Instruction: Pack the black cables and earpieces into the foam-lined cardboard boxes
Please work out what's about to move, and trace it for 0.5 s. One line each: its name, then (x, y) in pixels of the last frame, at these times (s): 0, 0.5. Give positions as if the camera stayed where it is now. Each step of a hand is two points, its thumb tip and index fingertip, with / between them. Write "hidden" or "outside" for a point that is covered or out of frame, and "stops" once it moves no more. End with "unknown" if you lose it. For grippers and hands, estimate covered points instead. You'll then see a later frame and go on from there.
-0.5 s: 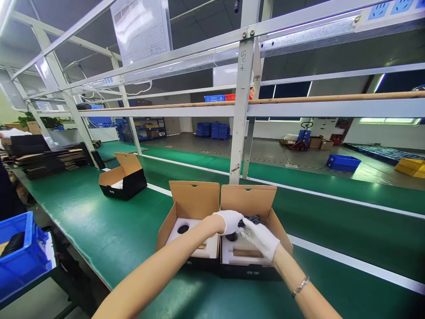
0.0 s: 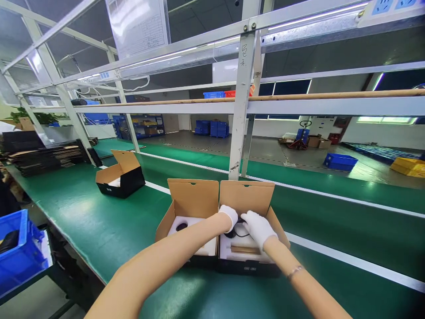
black coiled cable bundle: (241, 225) (252, 224)
foam-lined cardboard box: (249, 237) (267, 231)
left hand: (231, 231)/(231, 225) (204, 215)/(201, 216)
right hand: (247, 224)/(243, 223) (258, 223)/(258, 223)

